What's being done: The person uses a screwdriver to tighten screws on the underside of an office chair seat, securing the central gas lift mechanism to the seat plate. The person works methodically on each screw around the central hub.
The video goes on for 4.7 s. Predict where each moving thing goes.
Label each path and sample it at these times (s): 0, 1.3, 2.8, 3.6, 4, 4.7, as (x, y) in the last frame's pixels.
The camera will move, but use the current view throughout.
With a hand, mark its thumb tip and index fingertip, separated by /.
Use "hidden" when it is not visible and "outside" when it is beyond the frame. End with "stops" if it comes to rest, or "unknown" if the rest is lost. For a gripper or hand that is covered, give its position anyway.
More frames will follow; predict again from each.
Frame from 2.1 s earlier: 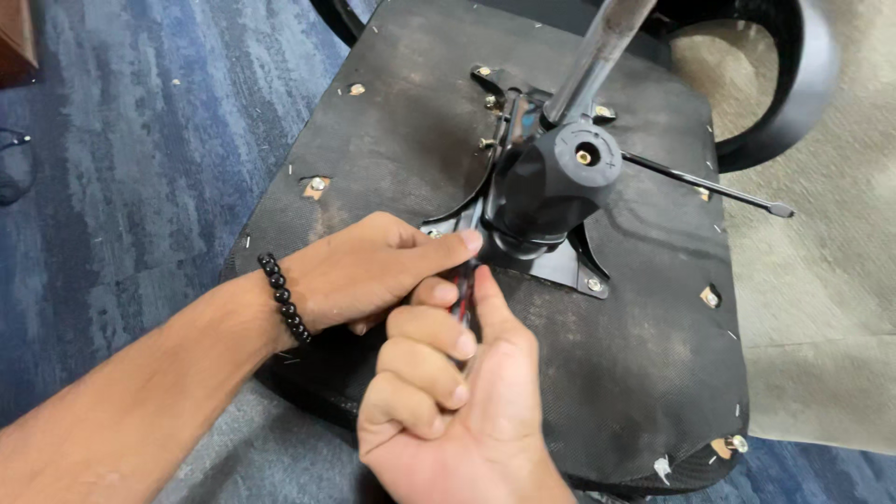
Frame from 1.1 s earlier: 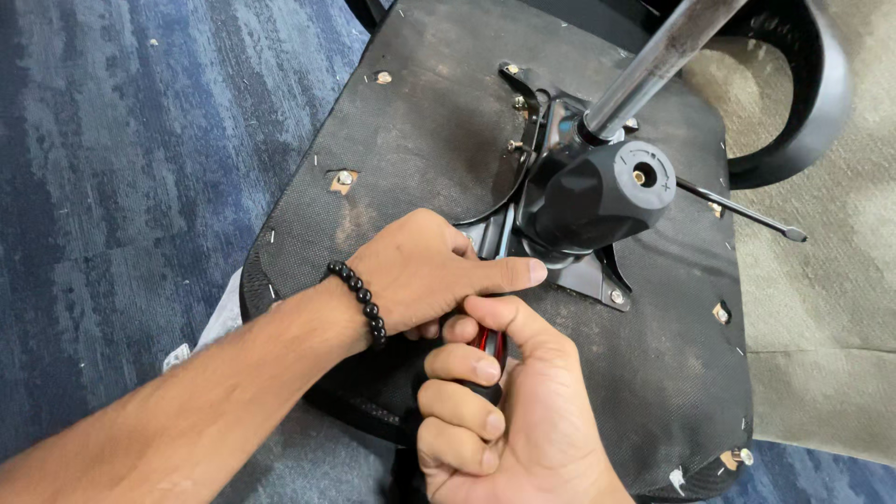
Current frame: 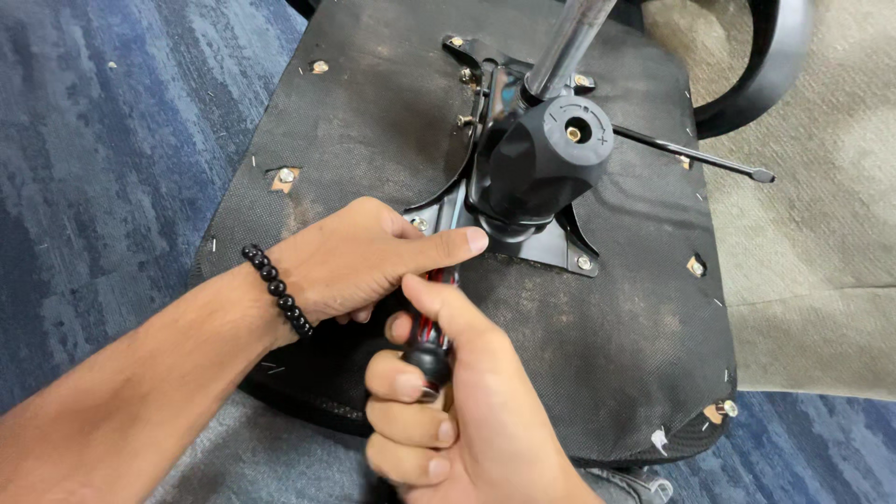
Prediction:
red and black screwdriver: (437, 297) (428, 293) (417, 284) (414, 277) (423, 292) (415, 302)
left hand: (482, 236)/(432, 301) (469, 237)/(414, 287) (470, 240)/(421, 287) (464, 226)/(427, 282) (464, 228)/(418, 292) (476, 243)/(408, 296)
right hand: (414, 278)/(405, 332) (376, 272)/(399, 309) (383, 290)/(367, 317) (369, 281)/(359, 309) (393, 254)/(394, 302) (401, 274)/(405, 316)

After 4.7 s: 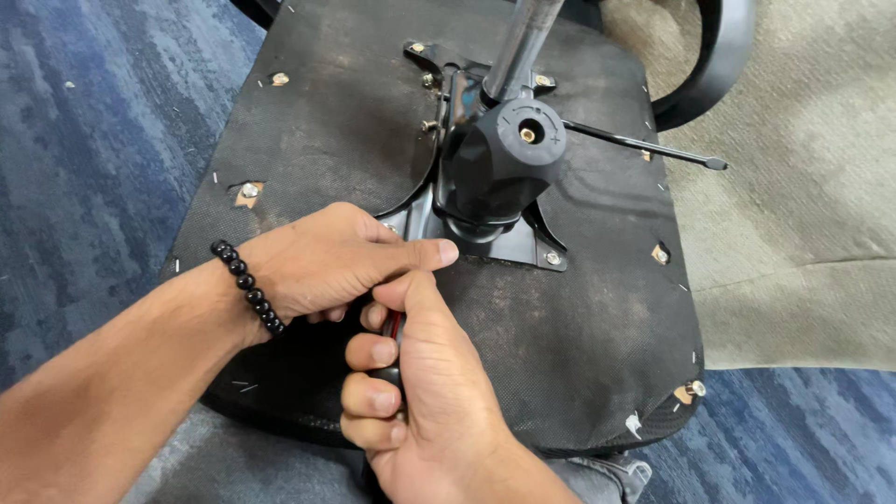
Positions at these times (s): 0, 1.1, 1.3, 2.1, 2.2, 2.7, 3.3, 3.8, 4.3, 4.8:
red and black screwdriver: (399, 308) (409, 286) (397, 296) (262, 72) (246, 87) (363, 325) (399, 300) (407, 295) (379, 306) (375, 295)
left hand: (457, 247)/(392, 302) (424, 232)/(390, 307) (410, 249)/(388, 314) (360, 212)/(379, 257) (360, 208)/(378, 248) (388, 209)/(391, 263) (425, 234)/(388, 308) (443, 240)/(392, 309) (451, 262)/(408, 305) (427, 223)/(404, 288)
right hand: (384, 281)/(389, 323) (387, 290)/(352, 338) (354, 334)/(372, 348) (280, 153)/(307, 100) (309, 188)/(327, 141) (338, 377)/(320, 360) (424, 276)/(371, 320) (369, 289)/(355, 338) (318, 345)/(312, 361) (344, 337)/(334, 345)

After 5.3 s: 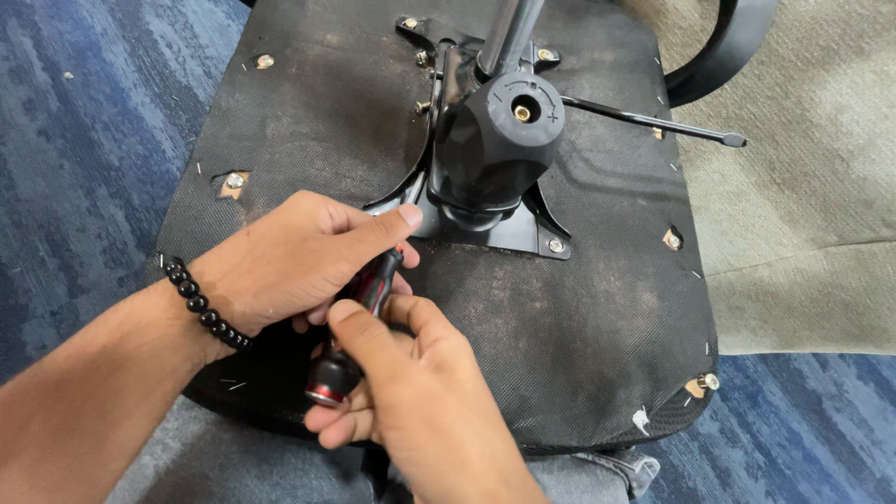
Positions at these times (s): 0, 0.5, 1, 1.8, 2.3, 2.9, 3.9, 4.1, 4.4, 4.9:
red and black screwdriver: (374, 284) (378, 280) (382, 285) (367, 302) (363, 286) (366, 284) (376, 274) stops
right hand: (344, 303)/(341, 310) (356, 293)/(340, 318) (340, 307)/(343, 324) (336, 351)/(331, 381) (372, 290)/(328, 315) (365, 301)/(333, 314) (377, 272)/(334, 315) (376, 275)/(332, 312) (377, 277)/(332, 311) (392, 277)/(326, 319)

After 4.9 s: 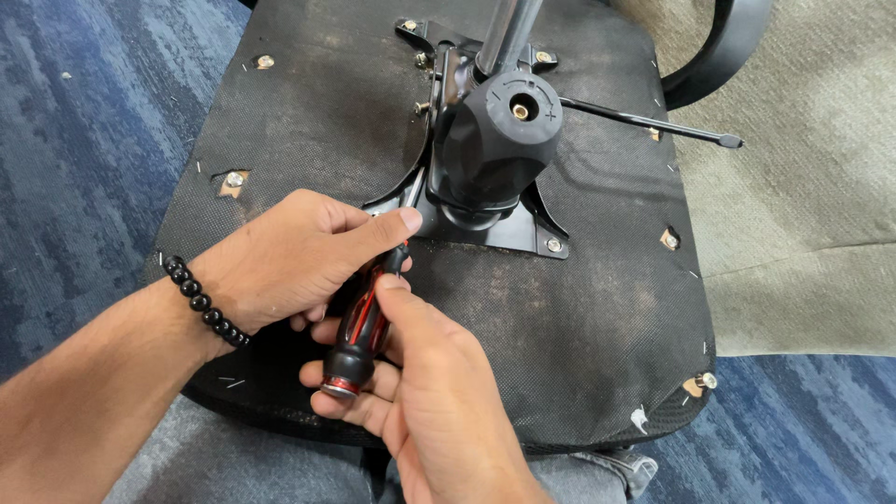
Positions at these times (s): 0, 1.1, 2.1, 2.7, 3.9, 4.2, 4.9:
left hand: (416, 212)/(394, 284) (417, 211)/(390, 289) (426, 223)/(386, 297) (419, 217)/(394, 286) (433, 232)/(374, 302) (420, 221)/(377, 290) (420, 216)/(377, 282)
right hand: (394, 277)/(328, 318) (407, 269)/(347, 291) (392, 271)/(335, 353) (394, 285)/(328, 326) (368, 279)/(356, 331) (401, 271)/(346, 307) (387, 266)/(362, 331)

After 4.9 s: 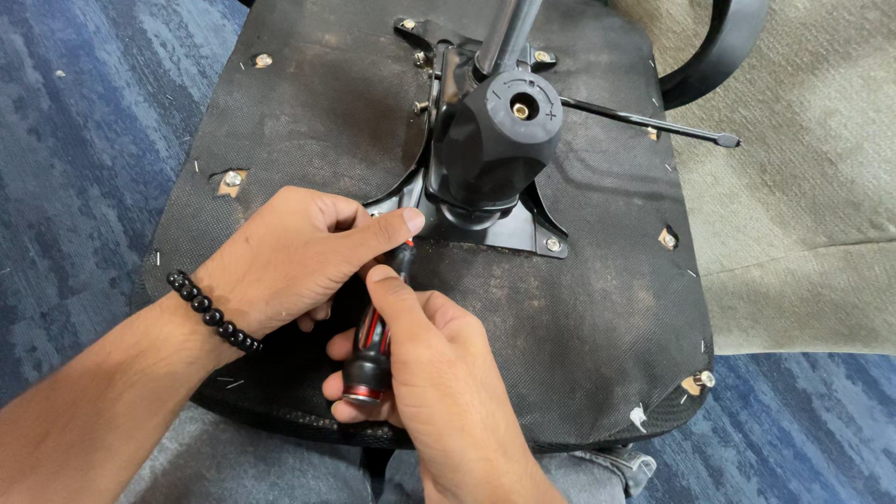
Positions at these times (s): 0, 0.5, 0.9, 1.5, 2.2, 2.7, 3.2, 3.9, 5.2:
red and black screwdriver: (389, 280) (382, 280) (389, 283) (383, 290) (383, 277) (379, 289) (381, 274) (386, 286) (374, 299)
left hand: (419, 212)/(376, 278) (420, 208)/(380, 279) (412, 218)/(380, 289) (425, 219)/(369, 295) (419, 214)/(365, 284) (400, 217)/(380, 274) (409, 206)/(381, 279) (419, 218)/(370, 292) (414, 238)/(363, 309)
right hand: (386, 262)/(361, 327) (402, 250)/(322, 301) (417, 245)/(337, 283) (409, 238)/(362, 291) (350, 296)/(372, 324) (390, 301)/(327, 330) (391, 262)/(339, 310) (363, 269)/(344, 320) (401, 286)/(345, 347)

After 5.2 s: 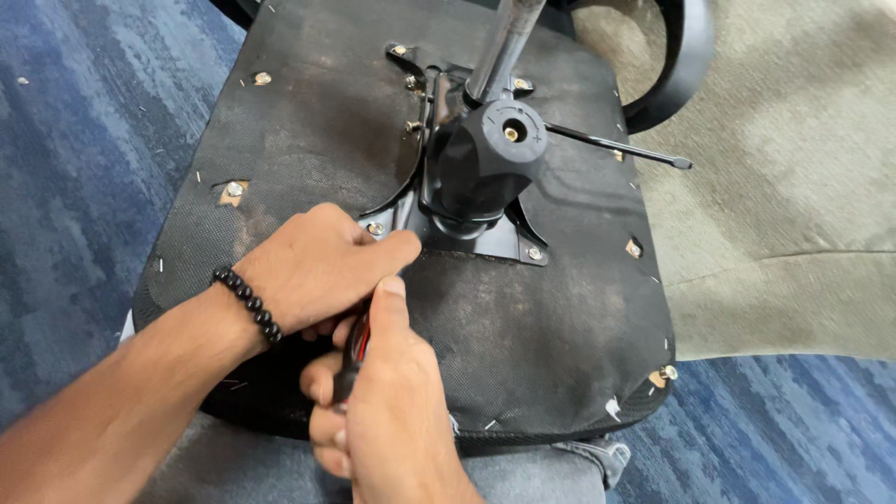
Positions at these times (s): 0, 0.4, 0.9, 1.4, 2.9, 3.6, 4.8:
red and black screwdriver: (374, 301) (390, 300) (392, 304) (389, 298) (371, 298) (363, 310) (363, 310)
left hand: (412, 244)/(363, 310) (427, 241)/(382, 308) (415, 252)/(384, 303) (425, 246)/(390, 302) (415, 229)/(383, 298) (411, 231)/(367, 303) (402, 234)/(382, 290)
right hand: (400, 288)/(346, 346) (367, 288)/(348, 339) (409, 305)/(351, 334) (416, 307)/(328, 323) (367, 294)/(326, 346) (345, 318)/(335, 364) (347, 326)/(329, 374)

